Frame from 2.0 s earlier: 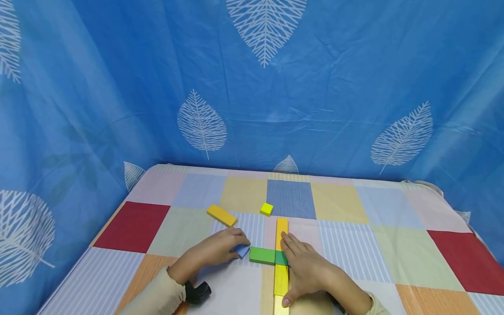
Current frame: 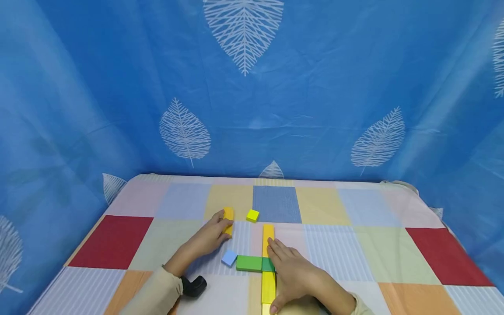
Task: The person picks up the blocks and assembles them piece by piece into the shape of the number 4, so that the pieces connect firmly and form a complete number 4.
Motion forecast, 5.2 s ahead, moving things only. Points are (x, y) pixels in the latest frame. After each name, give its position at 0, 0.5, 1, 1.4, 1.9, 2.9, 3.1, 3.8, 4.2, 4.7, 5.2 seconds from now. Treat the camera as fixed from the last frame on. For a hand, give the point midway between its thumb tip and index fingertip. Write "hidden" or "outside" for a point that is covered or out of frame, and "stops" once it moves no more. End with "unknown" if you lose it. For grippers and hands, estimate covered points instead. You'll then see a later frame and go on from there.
long orange-yellow block: (228, 220) (240, 229) (241, 234) (243, 233) (244, 235) (243, 235) (243, 235) (244, 235) (245, 235) hidden hidden
left hand: (233, 231) (240, 239) (241, 242) (241, 243) (242, 244) (243, 244) (243, 245) (240, 245) (240, 249) unknown

